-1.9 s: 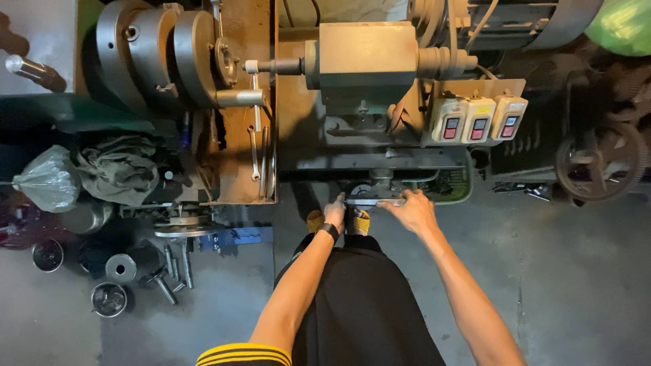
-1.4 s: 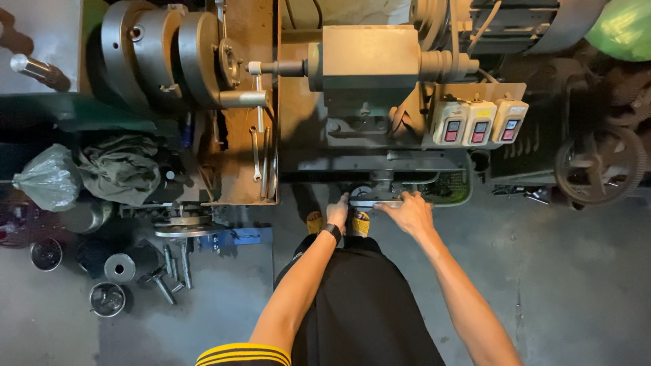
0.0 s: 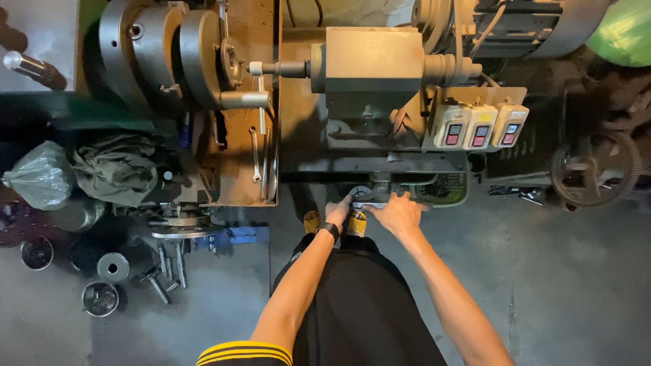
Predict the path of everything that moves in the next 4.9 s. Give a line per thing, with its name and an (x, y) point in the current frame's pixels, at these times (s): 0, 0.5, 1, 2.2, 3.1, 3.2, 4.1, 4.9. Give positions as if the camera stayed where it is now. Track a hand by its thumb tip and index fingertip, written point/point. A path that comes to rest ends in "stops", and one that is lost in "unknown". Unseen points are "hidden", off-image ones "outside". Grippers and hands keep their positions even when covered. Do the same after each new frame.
left hand: (350, 195)/(344, 205) (352, 196)/(342, 203) (376, 210)/(362, 198) (376, 222)/(377, 202) (390, 208)/(371, 194) (391, 209)/(372, 193) stops
right hand: (364, 208)/(395, 199) (364, 209)/(396, 201) (415, 195)/(419, 201) (416, 193)/(416, 198) (419, 194)/(416, 197) (420, 195)/(416, 199) (421, 194)/(416, 194) (407, 189)/(414, 200)

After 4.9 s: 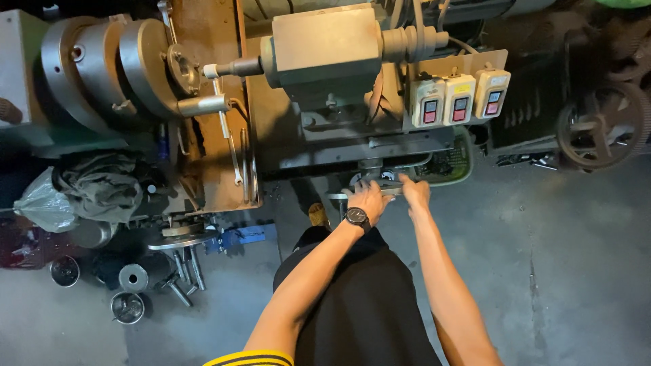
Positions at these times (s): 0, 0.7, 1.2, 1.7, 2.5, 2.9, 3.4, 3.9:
left hand: (392, 198)/(370, 184) (395, 198)/(374, 186) (398, 197)/(376, 187) (399, 199)/(377, 191) (400, 203)/(378, 192) (366, 204)/(351, 183) (353, 205)/(335, 188) (355, 202)/(337, 190)

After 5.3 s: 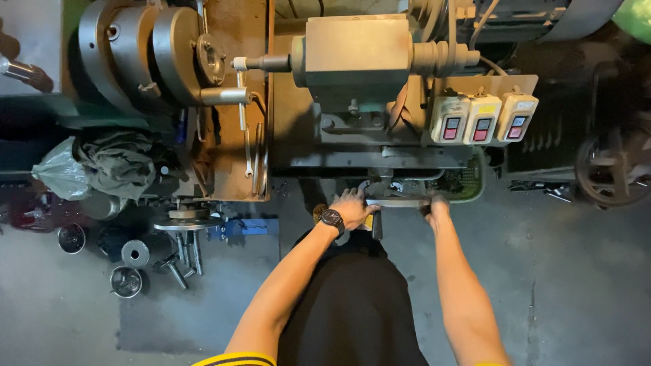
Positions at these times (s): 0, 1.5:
left hand: (379, 206)/(359, 188) (394, 205)/(372, 189)
right hand: (430, 192)/(427, 190) (417, 191)/(420, 196)

